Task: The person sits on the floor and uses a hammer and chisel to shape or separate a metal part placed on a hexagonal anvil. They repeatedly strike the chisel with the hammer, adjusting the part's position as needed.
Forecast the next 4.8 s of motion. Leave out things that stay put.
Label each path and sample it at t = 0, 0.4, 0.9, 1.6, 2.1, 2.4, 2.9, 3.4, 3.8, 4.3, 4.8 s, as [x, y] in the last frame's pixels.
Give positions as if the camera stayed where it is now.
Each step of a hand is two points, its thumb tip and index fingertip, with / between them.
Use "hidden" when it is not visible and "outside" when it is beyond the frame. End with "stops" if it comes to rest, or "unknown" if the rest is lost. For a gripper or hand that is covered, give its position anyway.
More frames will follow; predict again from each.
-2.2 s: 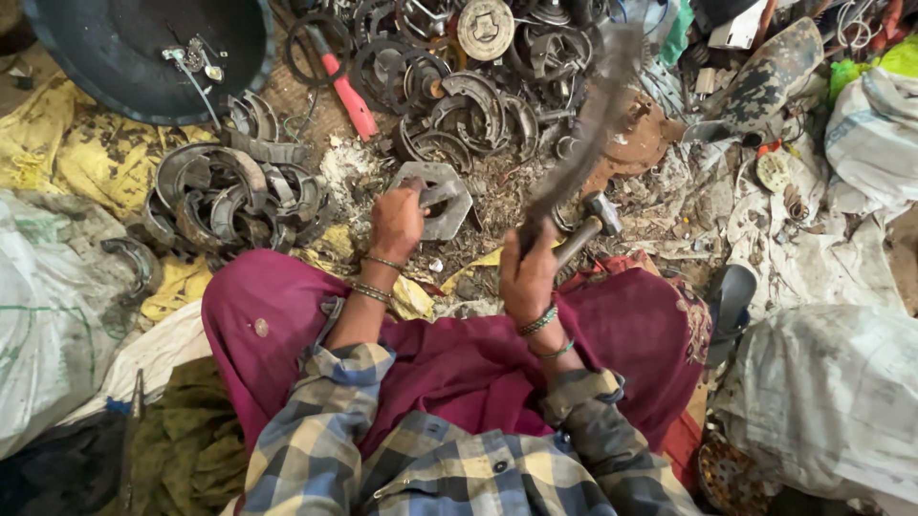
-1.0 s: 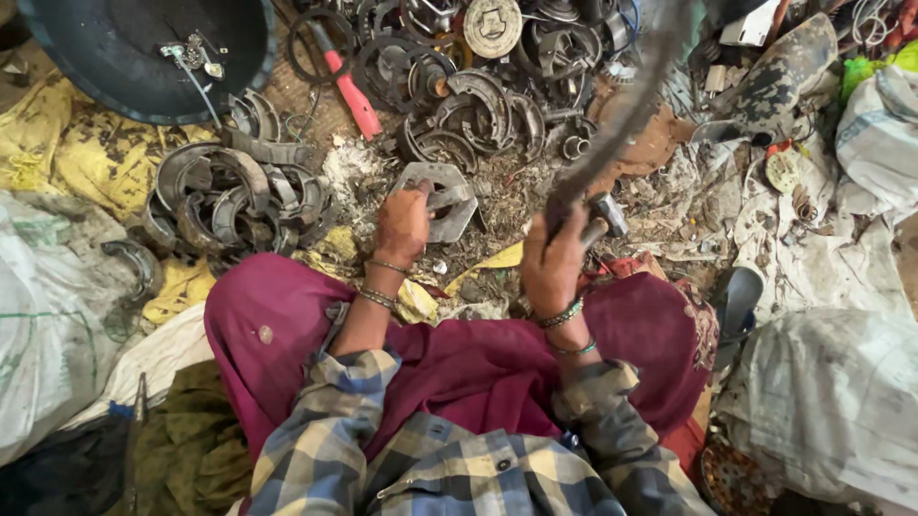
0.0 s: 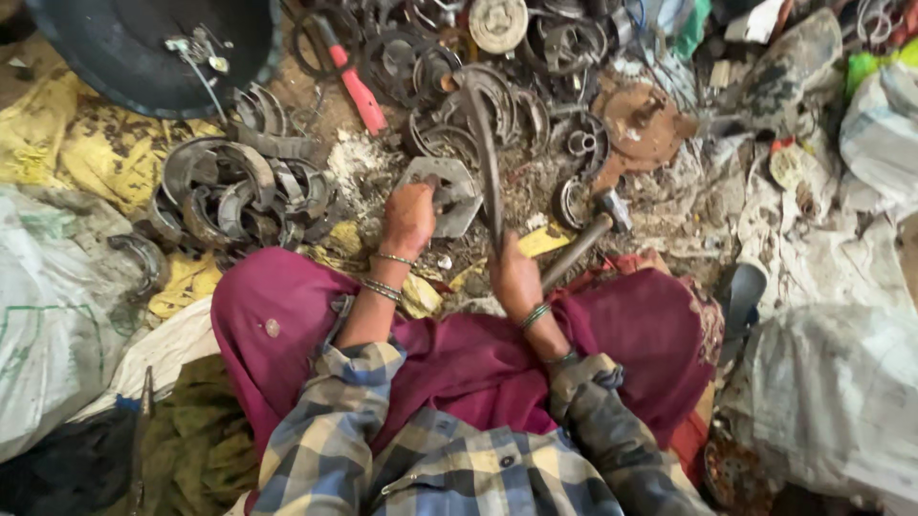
long curved chopping blade: [488, 165] [517, 177] [736, 168] [522, 168] [643, 177] [493, 177] [494, 207] [483, 212] [686, 210] [592, 149] [520, 176]
right hand: [492, 255]/[504, 245] [506, 245]/[517, 234] [561, 225]/[579, 216] [514, 244]/[524, 233] [526, 237]/[541, 229] [497, 259]/[513, 243] [494, 269]/[506, 254] [497, 261]/[506, 260] [535, 249]/[548, 241] [533, 249]/[549, 236] [506, 264]/[524, 244]

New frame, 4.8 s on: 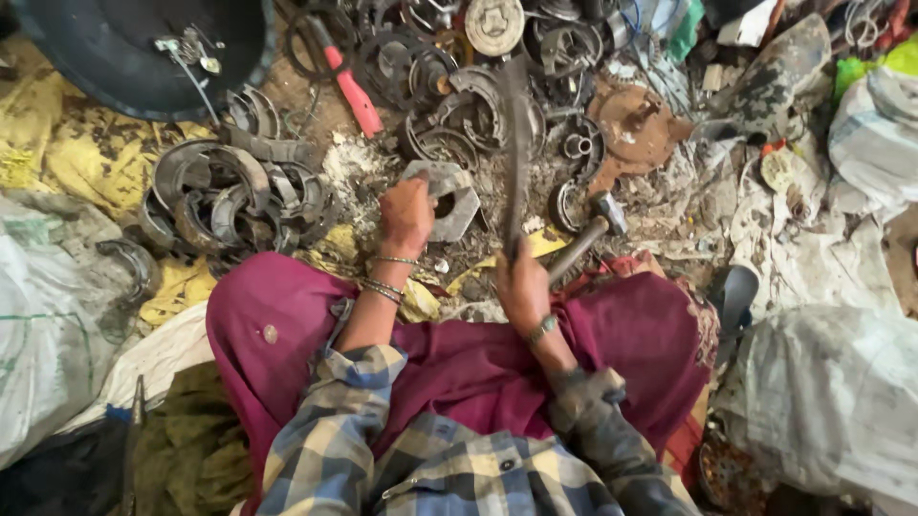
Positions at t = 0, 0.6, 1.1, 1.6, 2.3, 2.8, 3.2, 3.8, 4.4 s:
long curved chopping blade: [518, 169] [544, 143] [505, 164] [502, 167] [528, 165] [526, 158] [498, 179] [494, 198] [494, 197]
curved metal brake shoe: [440, 185] [447, 188] [447, 184] [447, 188] [451, 190] [449, 187] [447, 190] [458, 178] [451, 169]
left hand: [429, 192]/[425, 192] [435, 195]/[428, 188] [432, 194]/[434, 184] [436, 198]/[432, 194] [440, 200]/[437, 192] [435, 196]/[438, 190] [427, 190]/[428, 188] [464, 190]/[453, 169] [470, 174]/[451, 163]
right hand: [503, 258]/[522, 238] [510, 243]/[527, 237] [504, 248]/[519, 233] [501, 250]/[515, 234] [503, 248]/[518, 233] [504, 246]/[518, 234] [495, 259]/[510, 246] [488, 262]/[500, 249] [485, 263]/[500, 257]

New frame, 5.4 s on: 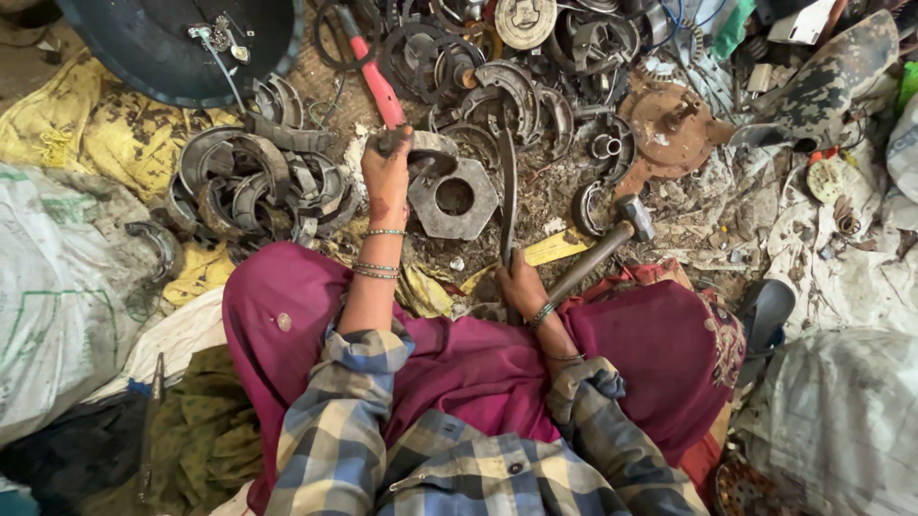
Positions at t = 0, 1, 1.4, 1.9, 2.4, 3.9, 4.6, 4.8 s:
long curved chopping blade: [509, 195] [533, 172] [548, 148] [535, 141] [550, 134] [503, 165] [557, 113] [527, 151]
curved metal brake shoe: [423, 143] [446, 151] [453, 153] [445, 149] [443, 149] [431, 144] stops
left hand: [409, 130]/[404, 133] [430, 138]/[417, 138] [440, 139]/[426, 151] [429, 136]/[414, 137] [429, 136]/[412, 134] [406, 135]/[401, 141] [399, 134]/[394, 143] [398, 136]/[397, 146]
right hand: [500, 266]/[512, 255] [496, 259]/[512, 237] [503, 253]/[522, 232] [498, 249]/[517, 231] [511, 244]/[527, 226] [492, 252]/[508, 233] [511, 241]/[525, 224] [487, 233]/[494, 234]

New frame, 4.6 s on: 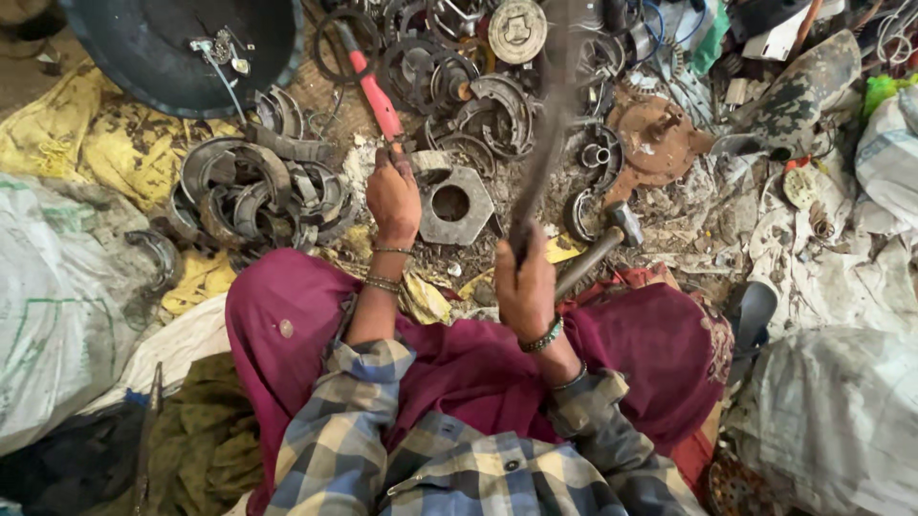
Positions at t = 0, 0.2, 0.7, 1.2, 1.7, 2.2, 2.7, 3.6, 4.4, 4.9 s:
long curved chopping blade: [549, 132] [521, 168] [613, 188] [640, 161] [578, 126] [496, 159] [461, 164] [517, 176] [475, 188] [455, 185]
right hand: [507, 253]/[520, 237] [483, 246]/[490, 248] [496, 244]/[504, 232] [504, 248]/[514, 241] [508, 244]/[515, 235] [482, 265]/[499, 246] [468, 269]/[485, 251] [478, 250]/[487, 244] [470, 267]/[482, 255] [460, 254]/[473, 244]

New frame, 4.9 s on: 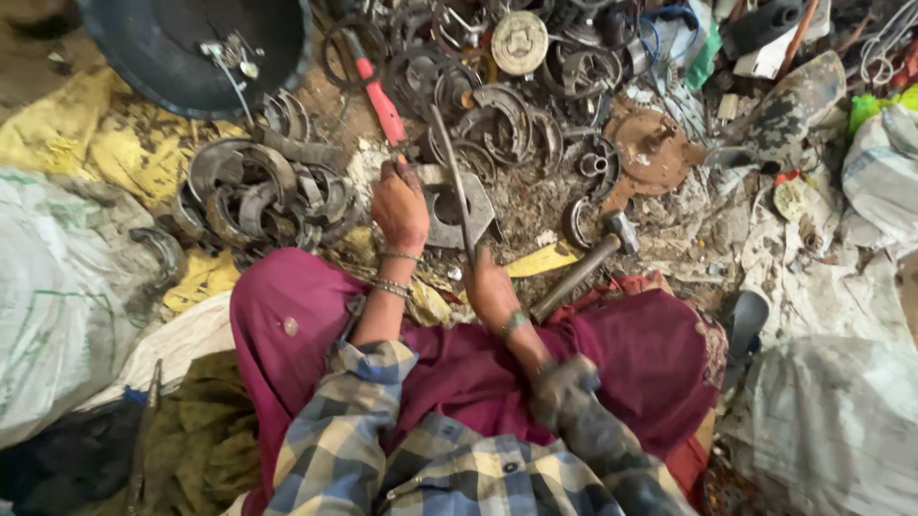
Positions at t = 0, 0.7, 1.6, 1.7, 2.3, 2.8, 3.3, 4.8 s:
long curved chopping blade: [459, 189] [484, 168] [569, 209] [462, 185] [461, 187] [497, 176] [694, 210] [505, 166]
left hand: [401, 158]/[398, 167] [403, 158]/[398, 168] [397, 155]/[393, 167] [391, 155]/[389, 168] [394, 156]/[394, 170] [401, 161]/[396, 168] [401, 157]/[398, 167] [379, 160]/[379, 173]
right hand: [463, 257]/[475, 247] [476, 260]/[491, 251] [482, 243]/[487, 239] [469, 260]/[480, 255] [462, 262]/[477, 253] [472, 229]/[485, 221] [510, 229]/[519, 223] [486, 258]/[497, 253]

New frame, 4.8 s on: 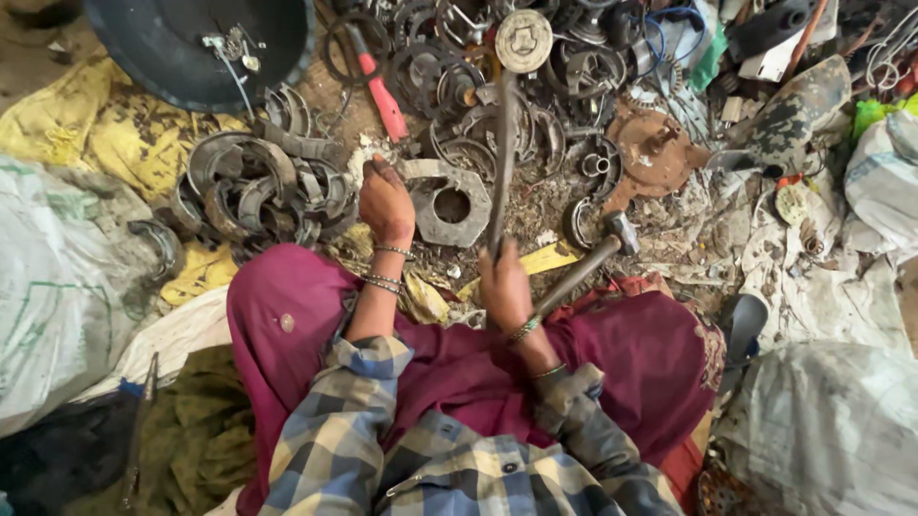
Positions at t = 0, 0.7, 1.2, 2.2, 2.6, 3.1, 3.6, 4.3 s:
long curved chopping blade: [505, 165] [573, 157] [511, 157] [456, 191] [534, 192] [657, 230] [648, 177] [604, 233]
right hand: [486, 256]/[496, 251] [498, 246]/[509, 239] [489, 258]/[502, 253] [459, 270]/[473, 261] [483, 244]/[493, 240] [511, 242]/[511, 235] [506, 250]/[512, 244] [493, 247]/[494, 246]

